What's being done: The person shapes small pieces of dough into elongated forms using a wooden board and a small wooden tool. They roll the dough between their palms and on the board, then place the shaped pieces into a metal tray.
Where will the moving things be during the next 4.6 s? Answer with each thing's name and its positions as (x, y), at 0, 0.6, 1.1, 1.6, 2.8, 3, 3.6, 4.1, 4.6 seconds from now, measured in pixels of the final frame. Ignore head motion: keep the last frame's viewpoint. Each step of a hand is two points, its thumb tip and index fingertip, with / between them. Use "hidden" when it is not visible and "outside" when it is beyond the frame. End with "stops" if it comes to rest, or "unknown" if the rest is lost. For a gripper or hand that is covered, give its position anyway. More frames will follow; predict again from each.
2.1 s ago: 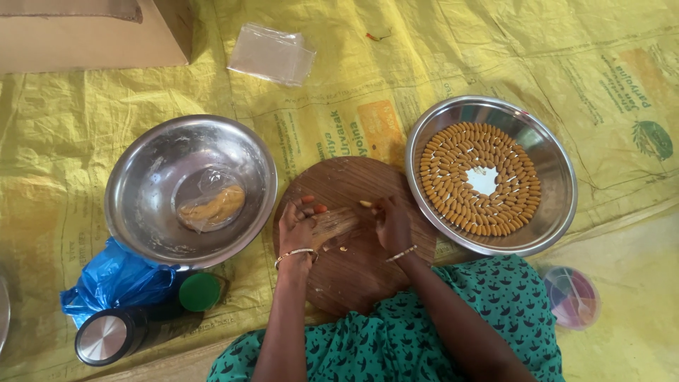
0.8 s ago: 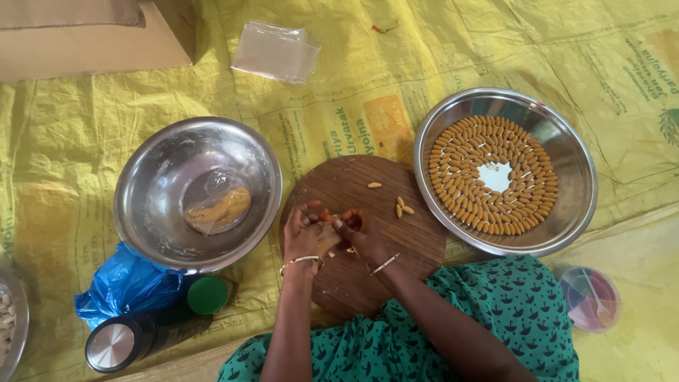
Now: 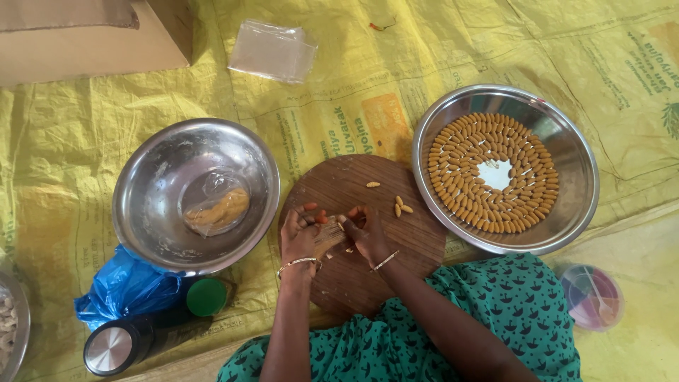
elongated orange dough piece: (341, 221) (347, 222) (349, 221) (355, 217) (517, 172) (553, 151) (526, 161) (515, 170) (518, 166)
left hand: (318, 227)/(315, 206) (317, 225)/(314, 204) (318, 225)/(314, 202) (318, 224)/(315, 201) (382, 262)/(391, 239) (419, 273)/(431, 259) (433, 270)/(441, 256) stops
right hand: (342, 217)/(350, 216) (348, 214)/(357, 212) (351, 215)/(354, 215) (357, 212)/(359, 213) (506, 163)/(508, 154) (546, 145)/(545, 137) (525, 160)/(526, 152) (521, 169)/(517, 162) (511, 169)/(522, 166)

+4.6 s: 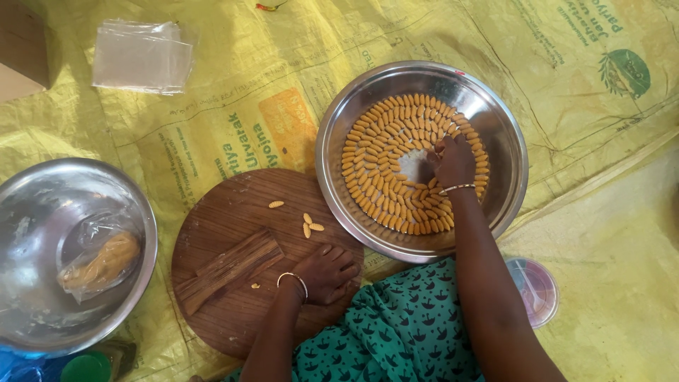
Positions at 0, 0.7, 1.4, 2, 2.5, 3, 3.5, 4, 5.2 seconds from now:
elongated orange dough piece: (276, 204) (276, 204) (306, 179) (453, 161) (413, 156) (407, 158) (406, 159) hidden hidden
elongated orange dough piece: (317, 227) (317, 227) (317, 227) (317, 227) (317, 227) (317, 227) (317, 227) (317, 227) (419, 155)
right hand: (429, 154)/(440, 150) (403, 140)/(404, 138) (306, 183)/(303, 172) (442, 162)/(445, 156) (417, 154)/(416, 149) (411, 156)/(411, 152) (408, 157)/(410, 154) (318, 222)/(318, 216) (420, 158)/(417, 152)

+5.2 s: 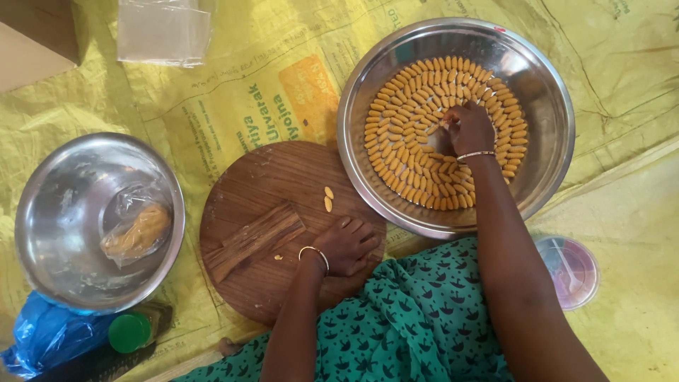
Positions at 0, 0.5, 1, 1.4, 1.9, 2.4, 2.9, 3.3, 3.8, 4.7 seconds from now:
elongated orange dough piece: (328, 204) (328, 204) (328, 204) (328, 206) (324, 212) (466, 122) (461, 127) (459, 126) hidden hidden
elongated orange dough piece: (329, 192) (329, 192) (329, 192) (329, 192) (329, 192) (329, 192) (329, 192) (329, 192) (326, 196) (470, 136)
right hand: (450, 126)/(447, 120) (452, 127)/(449, 120) (343, 196)/(325, 192) (341, 204)/(324, 201) (332, 215)/(324, 208) (461, 129)/(467, 119) (460, 128)/(465, 119) (460, 128)/(463, 119) (333, 201)/(332, 192) (465, 134)/(471, 127)

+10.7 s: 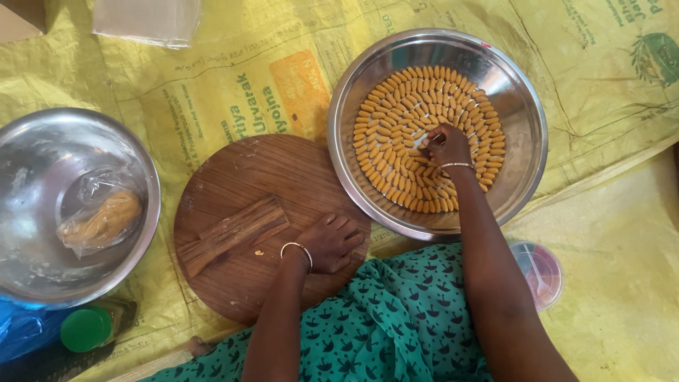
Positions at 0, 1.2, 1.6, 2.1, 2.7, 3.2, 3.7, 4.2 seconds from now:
right hand: (424, 141)/(428, 139) (418, 142)/(424, 140) (418, 141)/(423, 138) (421, 142)/(424, 140) (421, 140)/(427, 138) (417, 141)/(423, 139) (466, 135)/(463, 128) (456, 133)/(454, 126)

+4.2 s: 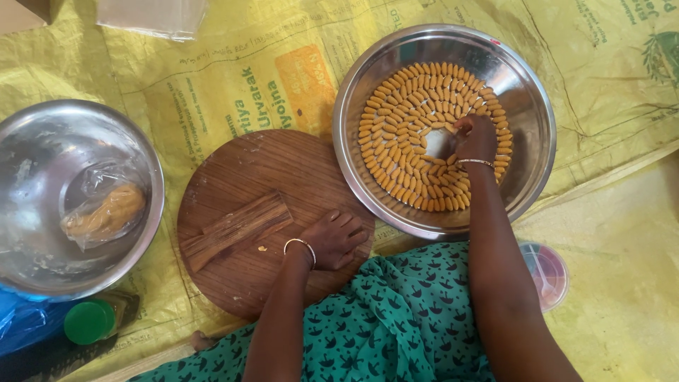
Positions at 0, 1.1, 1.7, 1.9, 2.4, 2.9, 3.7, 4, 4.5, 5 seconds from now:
left hand: (352, 256)/(363, 235) (352, 256)/(360, 237) (352, 255)/(360, 237) (352, 256)/(361, 237) (352, 256)/(361, 236) (353, 255)/(360, 236) (354, 255)/(362, 235) (357, 245)/(368, 225) (176, 242)/(178, 233) (137, 240)/(96, 224)
right hand: (462, 131)/(460, 124) (459, 135)/(465, 125) (457, 135)/(464, 124) (460, 134)/(464, 123) (453, 132)/(455, 125) (481, 123)/(484, 118) (461, 132)/(464, 124) (394, 130)/(388, 122) (265, 268)/(245, 258) (151, 192)/(138, 184)

